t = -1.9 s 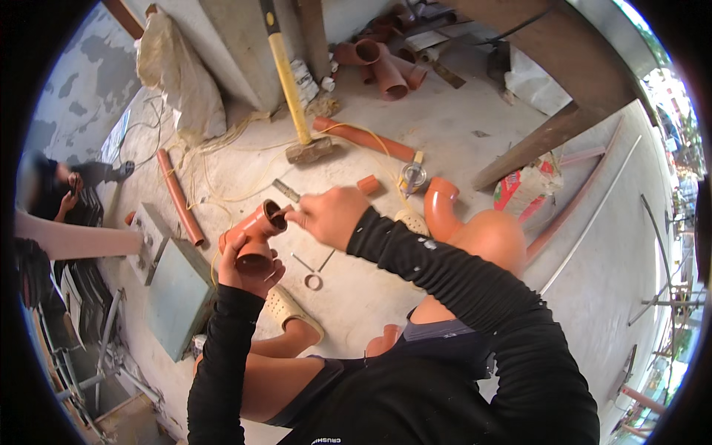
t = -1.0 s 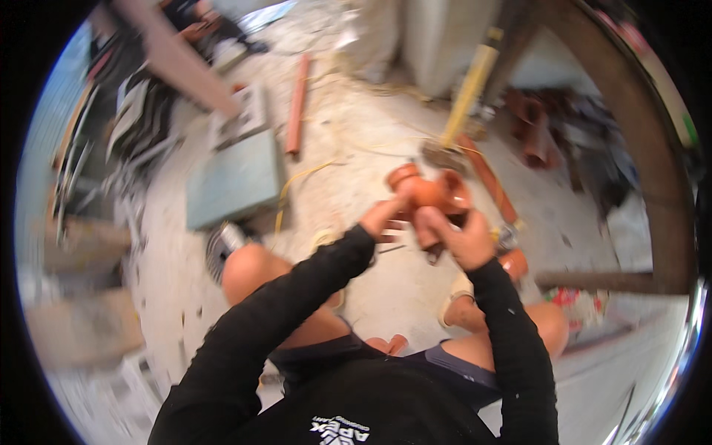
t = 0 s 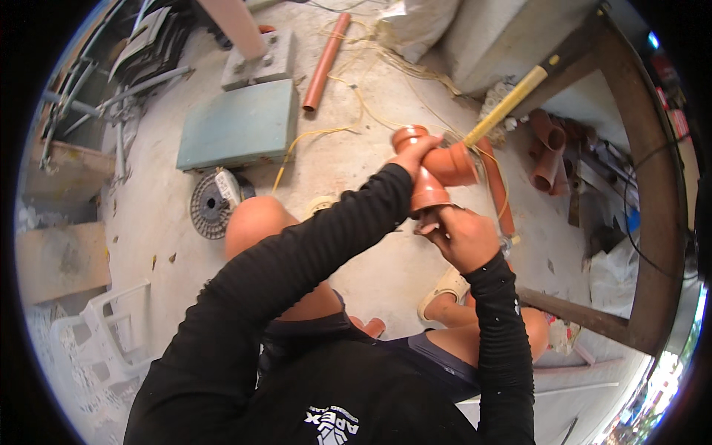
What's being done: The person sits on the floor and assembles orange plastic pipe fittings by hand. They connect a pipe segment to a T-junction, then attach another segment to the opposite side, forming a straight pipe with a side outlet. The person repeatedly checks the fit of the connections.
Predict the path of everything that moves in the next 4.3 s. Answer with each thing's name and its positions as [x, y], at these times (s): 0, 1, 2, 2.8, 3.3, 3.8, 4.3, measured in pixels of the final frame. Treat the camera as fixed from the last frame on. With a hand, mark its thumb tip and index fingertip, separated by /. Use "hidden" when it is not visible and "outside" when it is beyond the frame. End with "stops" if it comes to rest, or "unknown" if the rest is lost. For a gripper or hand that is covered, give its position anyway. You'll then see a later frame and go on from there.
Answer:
orange T-junction pipe fitting: [431, 170] [435, 232] [441, 273] [454, 283] [454, 235] [414, 199] [397, 201]
crumpled orange pipe scrap: [427, 225] hidden [429, 300] [443, 319] [439, 289] [428, 243] [410, 244]
left hand: [436, 131]/[445, 156] [436, 222]/[433, 218] [454, 254]/[454, 260] [469, 264]/[466, 273] [466, 207]/[447, 213] [420, 169]/[403, 185] [401, 175]/[391, 191]
right hand: [424, 231]/[437, 217] [404, 268]/[409, 264] [420, 311]/[423, 305] [455, 337]/[451, 331] [422, 310]/[439, 293] [411, 258]/[424, 243] [400, 245]/[416, 239]

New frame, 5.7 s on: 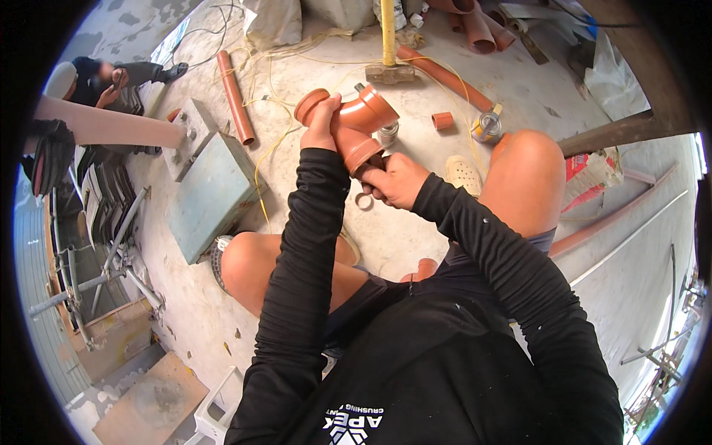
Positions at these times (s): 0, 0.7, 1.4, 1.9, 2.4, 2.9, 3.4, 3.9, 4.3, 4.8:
orange T-junction pipe fitting: [350, 125] [372, 130] [359, 127] [365, 134] [283, 121] [282, 94] [223, 93] [241, 83] [268, 56] [272, 63]
short orange pipe segment: [443, 121] [443, 121] [443, 121] [443, 121] [443, 121] [443, 121] [443, 121] [426, 80] [402, 33] [321, 24]
crumpled orange pipe scrap: [373, 167] [382, 163] [394, 141] [394, 171] [394, 193] [394, 209] [388, 250] stops
left hand: [333, 97]/[341, 105] [354, 107]/[367, 115] [338, 103]/[346, 115] [355, 113]/[346, 114] [240, 125]/[284, 85] [259, 72]/[264, 77] [203, 78]/[209, 91] [225, 72]/[230, 85] [238, 50]/[256, 60] [243, 55]/[264, 62]
right hand: [356, 174]/[369, 193] [375, 173]/[400, 175] [395, 156]/[399, 158] [367, 169]/[364, 159] [327, 304]/[325, 295] [404, 214]/[415, 197] [413, 198]/[421, 199] [440, 136]/[442, 123] [407, 49]/[423, 30] [350, 81]/[357, 20]

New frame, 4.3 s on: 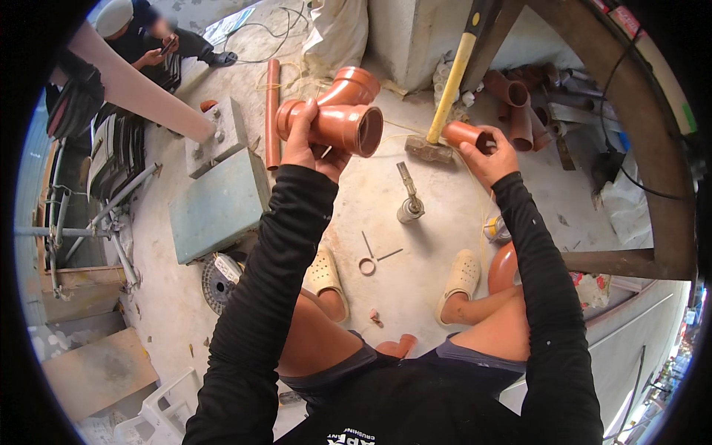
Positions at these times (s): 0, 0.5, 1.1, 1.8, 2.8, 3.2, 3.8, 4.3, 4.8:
orange T-junction pipe fitting: [334, 117] [342, 137] [349, 130] [355, 137] [355, 128] [356, 178] [385, 225] [385, 225] [386, 186]
short orange pipe segment: [465, 136] [432, 176] [436, 173] [431, 188] [452, 181] [482, 202] [454, 225] [443, 224] [453, 168]
left hand: [309, 101]/[318, 111] [318, 123]/[330, 126] [334, 118]/[338, 120] [349, 129]/[343, 125] [339, 122]/[342, 116] [253, 166]/[333, 141] [402, 274]/[367, 232] [398, 267]/[360, 231] [414, 224]/[373, 197]
right hand: [461, 148]/[480, 129] [418, 207]/[446, 141] [426, 205]/[445, 144] [422, 215]/[439, 157] [435, 207]/[446, 155] [465, 232]/[472, 158] [457, 198]/[451, 192] [449, 190]/[445, 192] [500, 151]/[459, 138]

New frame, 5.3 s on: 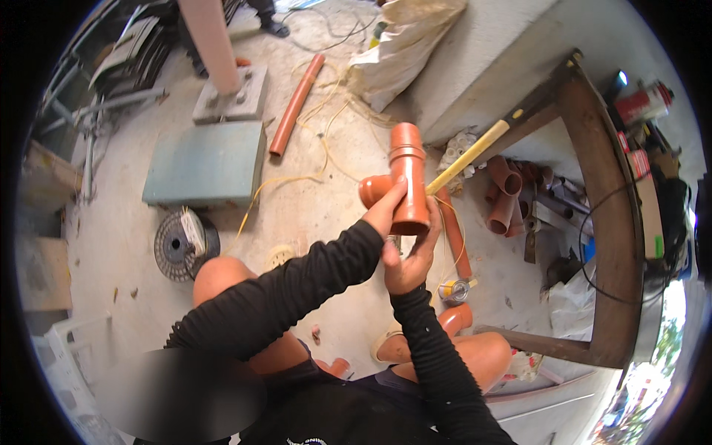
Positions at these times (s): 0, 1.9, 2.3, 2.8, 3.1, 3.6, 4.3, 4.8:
orange T-junction pipe fitting: [403, 191] [384, 162] [359, 229] [371, 206] [381, 198] [376, 213] [439, 207] [426, 206]
short orange pipe segment: [405, 136] [355, 158] [345, 226] [350, 196] [360, 191] [341, 202] [379, 183] [370, 176]
left hand: [400, 168]/[416, 190] [466, 299]/[472, 292] [462, 299]/[470, 292] [460, 299]/[468, 291] [453, 302]/[454, 285] [438, 281]/[435, 267] [384, 144]/[385, 152] [366, 136]/[371, 148]
right hand: [383, 241]/[434, 199] [357, 187]/[376, 179] [341, 230]/[363, 218] [351, 215]/[375, 205] [355, 211]/[370, 214] [368, 219]/[365, 220] [429, 226]/[410, 203] [409, 219]/[400, 202]

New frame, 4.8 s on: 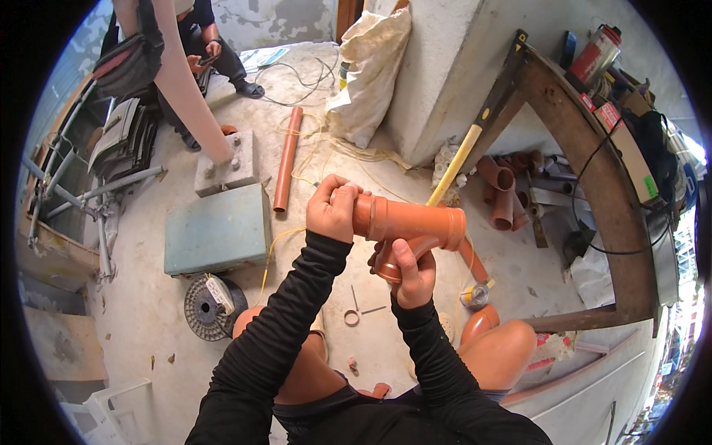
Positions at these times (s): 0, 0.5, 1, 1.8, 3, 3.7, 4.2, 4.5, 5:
orange T-junction pipe fitting: [414, 228] [399, 231] [354, 261] [381, 253] [407, 373] [418, 355] [471, 285] [473, 261] [478, 258]
short orange pipe segment: [360, 215] [348, 216] [326, 263] [332, 249] [370, 380] [379, 366] [400, 298] [405, 270] [409, 261]
left hand: [348, 183]/[355, 191] [342, 187]/[345, 199] [262, 153]/[275, 153] [346, 266]/[337, 232] [376, 397]/[362, 373] [396, 380]/[385, 348] [423, 319]/[432, 265] [424, 295]/[434, 236] [437, 296]/[430, 209]
right hand: [400, 243]/[392, 230] [407, 238]/[378, 232] [346, 261]/[354, 261] [381, 267]/[365, 256] [401, 385]/[393, 384] [415, 366]/[404, 359] [450, 314]/[446, 275] [454, 284]/[451, 244] [459, 280]/[451, 246]

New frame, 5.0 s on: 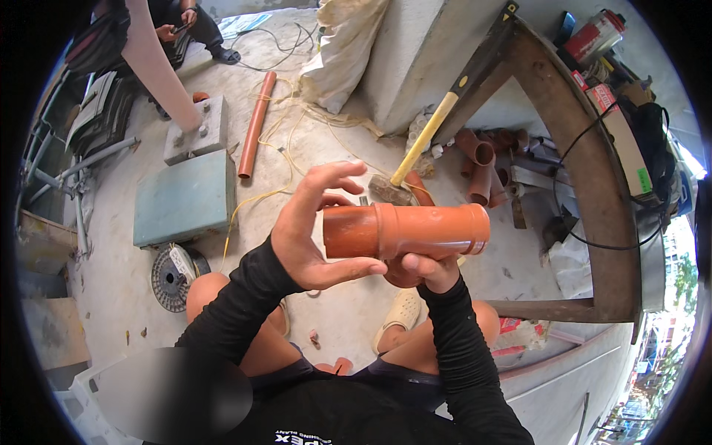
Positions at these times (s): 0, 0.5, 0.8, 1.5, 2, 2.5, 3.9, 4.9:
orange T-junction pipe fitting: [431, 234] [408, 229] [394, 239] [366, 218] [385, 229] [381, 234] [328, 237] [320, 236]
short orange pipe segment: [350, 231] [366, 226] [380, 229] [385, 271] [365, 271] [341, 201] [319, 217] [310, 217]
left hand: [375, 274]/[365, 173] [382, 267]/[360, 174] [379, 268]/[373, 197] [373, 264]/[372, 218] [369, 267]/[360, 217] [376, 240]/[340, 189] [245, 156]/[226, 143] [239, 154]/[221, 142]
right hand: [406, 256]/[402, 218] [436, 209]/[380, 203] [407, 212]/[344, 240] [362, 292]/[398, 222] [356, 294]/[400, 226] [378, 273]/[420, 200] [314, 244]/[333, 249] [309, 246]/[331, 236]

